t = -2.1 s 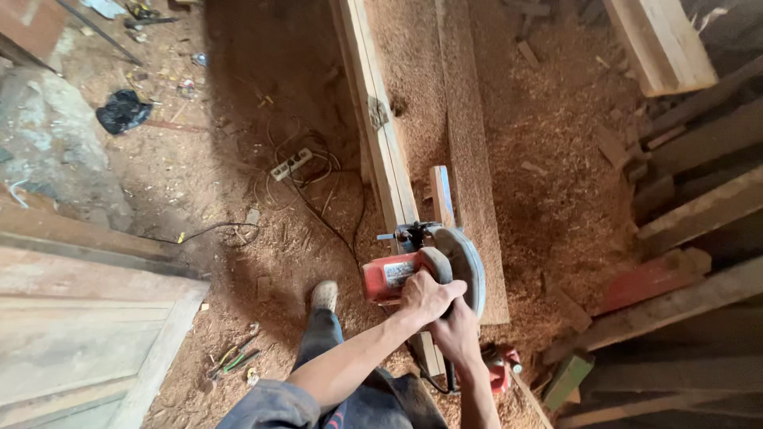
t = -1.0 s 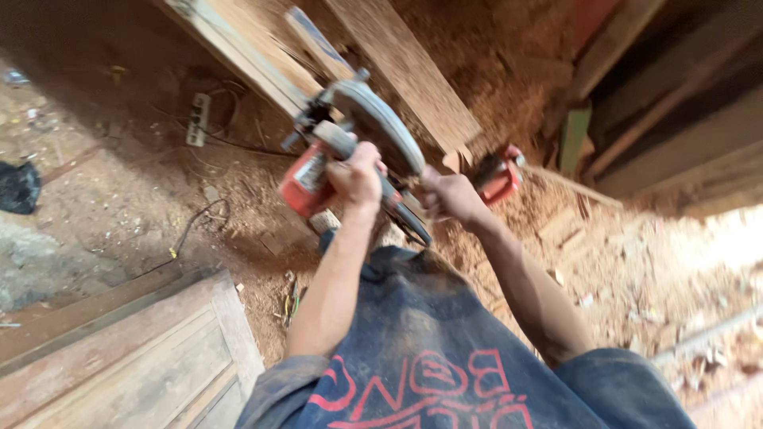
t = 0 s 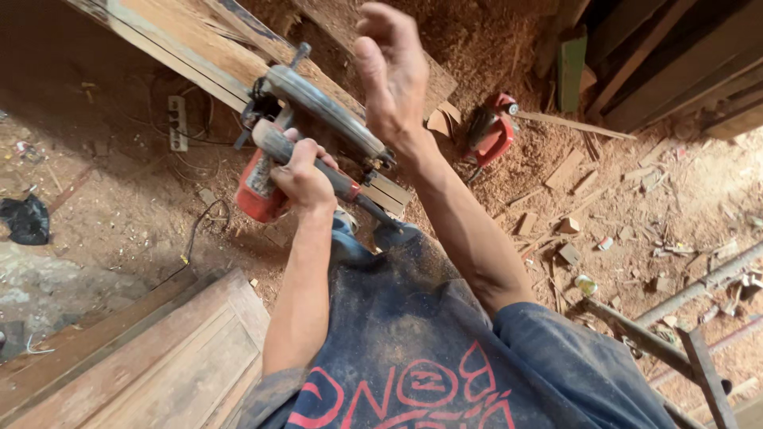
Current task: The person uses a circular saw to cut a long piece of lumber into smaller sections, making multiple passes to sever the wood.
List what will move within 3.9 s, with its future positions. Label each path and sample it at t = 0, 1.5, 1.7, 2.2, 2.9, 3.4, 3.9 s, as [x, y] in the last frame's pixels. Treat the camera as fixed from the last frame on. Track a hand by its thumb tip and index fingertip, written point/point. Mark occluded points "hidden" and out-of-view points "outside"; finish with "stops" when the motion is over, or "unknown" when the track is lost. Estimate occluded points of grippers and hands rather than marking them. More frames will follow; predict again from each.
red and silver circular saw: [298, 137] [295, 152] [295, 141] [301, 136] [307, 131] [304, 139] [284, 138]
left hand: [308, 140]/[299, 127] [321, 152]/[301, 136] [321, 147]/[307, 139] [318, 147]/[304, 140] [325, 154]/[301, 146] [331, 159]/[311, 144] [189, 167]/[199, 162]
right hand: [366, 52]/[371, 19] [358, 111]/[368, 91] [381, 162]/[373, 149] [392, 151]/[393, 150] [380, 143]/[392, 137] [373, 152]/[383, 152] [292, 175]/[288, 150]

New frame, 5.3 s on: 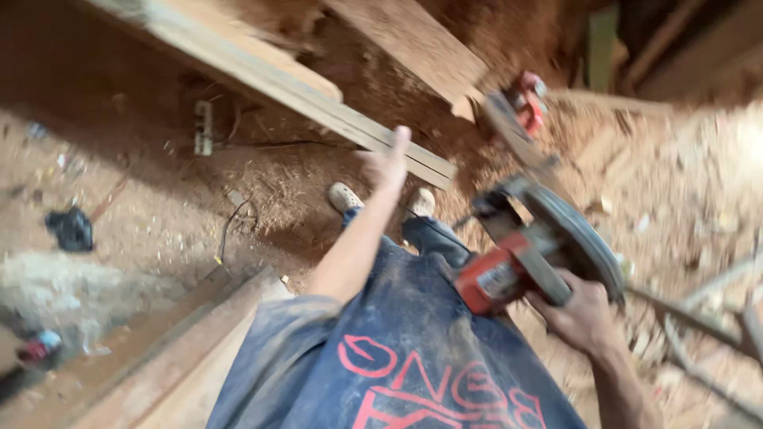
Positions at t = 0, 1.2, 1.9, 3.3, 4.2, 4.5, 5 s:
red and silver circular saw: [531, 248] [486, 229] [445, 218] [403, 194] [357, 172] [346, 163] [326, 151]
left hand: [404, 131]/[352, 155] [419, 197]/[393, 169] [389, 186]/[367, 156] [349, 169]/[319, 131] [309, 147]/[290, 115] [301, 141]/[271, 101] [280, 130]/[268, 102]
right hand: [531, 298]/[540, 278] [499, 284]/[488, 259] [465, 268]/[455, 248] [427, 242]/[413, 218] [375, 214]/[366, 195] [361, 206]/[354, 189] [334, 193]/[325, 171]

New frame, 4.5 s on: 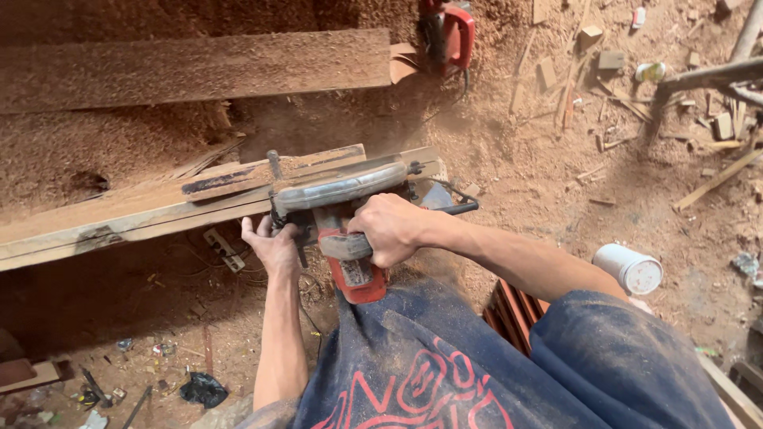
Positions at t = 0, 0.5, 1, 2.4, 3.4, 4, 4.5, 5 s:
red and silver circular saw: [342, 219] [320, 222] [299, 228] [259, 232] [215, 243] [191, 246] [166, 254] [150, 260]
left hand: [295, 227]/[249, 216] [273, 231]/[247, 217] [256, 232]/[215, 218] [225, 238]/[195, 228] [185, 249]/[147, 238] [166, 250]/[153, 235] [143, 256]/[128, 241] [134, 257]/[124, 243]
right hand: [381, 251]/[364, 242] [352, 259]/[331, 247] [328, 263]/[304, 250] [283, 268]/[270, 256] [229, 284]/[210, 270] [195, 293]/[176, 278] [173, 297]/[155, 282] [148, 321]/[131, 284]

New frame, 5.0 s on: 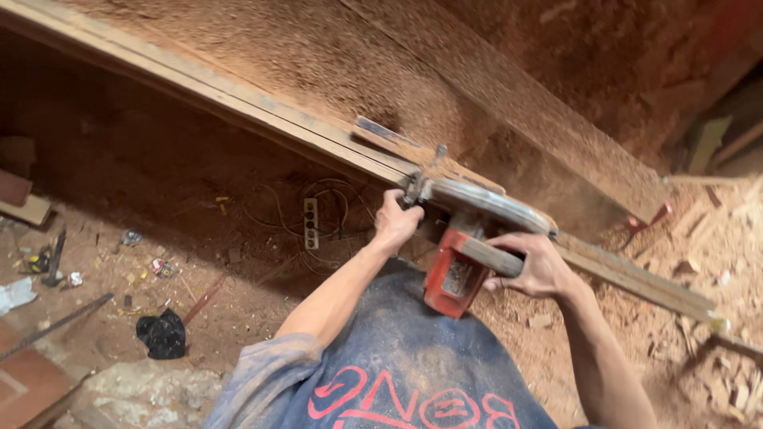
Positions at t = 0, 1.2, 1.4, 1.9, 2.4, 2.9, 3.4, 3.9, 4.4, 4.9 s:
red and silver circular saw: [475, 232] [454, 222] [448, 219] [431, 211] [408, 203] [387, 192] [369, 181] [344, 172] [325, 159] [323, 157]
left hand: [419, 211]/[398, 191] [404, 204]/[386, 184] [399, 202]/[385, 184] [382, 195]/[359, 174] [357, 186]/[339, 165] [338, 177]/[327, 156] [324, 167]/[304, 144] [309, 157]/[297, 140] [287, 148]/[276, 130] [288, 143]/[288, 138]
right hand: [487, 288]/[486, 247] [463, 259]/[463, 231] [456, 256]/[457, 229] [435, 247]/[435, 220] [407, 234]/[407, 205] [382, 224]/[382, 196] [359, 213]/[358, 184] [338, 203]/[340, 174] [319, 192]/[320, 162] [318, 189]/[320, 160]

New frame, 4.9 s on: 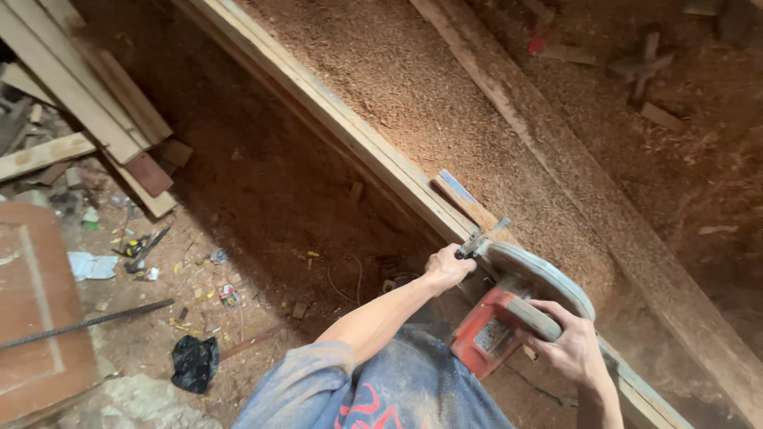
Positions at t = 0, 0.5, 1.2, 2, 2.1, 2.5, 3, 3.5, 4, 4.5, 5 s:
red and silver circular saw: [515, 296] [516, 298] [507, 291] [480, 261] [476, 257] [457, 242] [434, 221] [418, 206] [403, 195] [402, 195] [385, 178]
left hand: [473, 265]/[465, 256] [476, 268]/[471, 261] [465, 261]/[455, 245] [441, 236]/[434, 223] [438, 233]/[431, 218] [419, 218]/[414, 206] [399, 199]/[392, 185] [385, 186]/[381, 173] [377, 176]/[376, 171] [375, 176]/[371, 167] [359, 162]/[357, 153]
right hand: [521, 332]/[528, 305] [523, 335]/[530, 307] [519, 334]/[524, 306] [484, 293]/[490, 267] [478, 290]/[485, 265] [451, 265]/[460, 240] [426, 240]/[435, 217] [406, 221]/[415, 200] [396, 214]/[405, 191] [401, 221]/[410, 196] [375, 197]/[386, 175]

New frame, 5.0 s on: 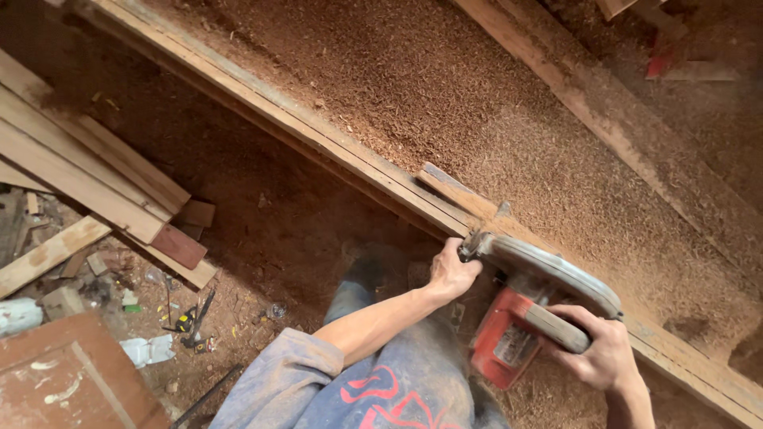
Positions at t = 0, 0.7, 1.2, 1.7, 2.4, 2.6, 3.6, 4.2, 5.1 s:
red and silver circular saw: [531, 296] [494, 279] [469, 260] [441, 241] [390, 205] [377, 198] [346, 178] [309, 152] [261, 116]
left hand: [477, 263]/[461, 242] [447, 246]/[432, 224] [425, 233]/[408, 213] [401, 217]/[378, 194] [357, 188]/[340, 169] [346, 182]/[329, 162] [322, 165]/[308, 148] [280, 141]/[277, 130] [235, 110]/[227, 97]
right hand: [545, 341]/[550, 310] [504, 318]/[507, 287] [474, 295]/[477, 266] [440, 274]/[444, 244] [384, 235]/[389, 207] [371, 225]/[377, 199] [332, 201]/[340, 174] [278, 165]/[285, 139] [221, 126]/[230, 99]

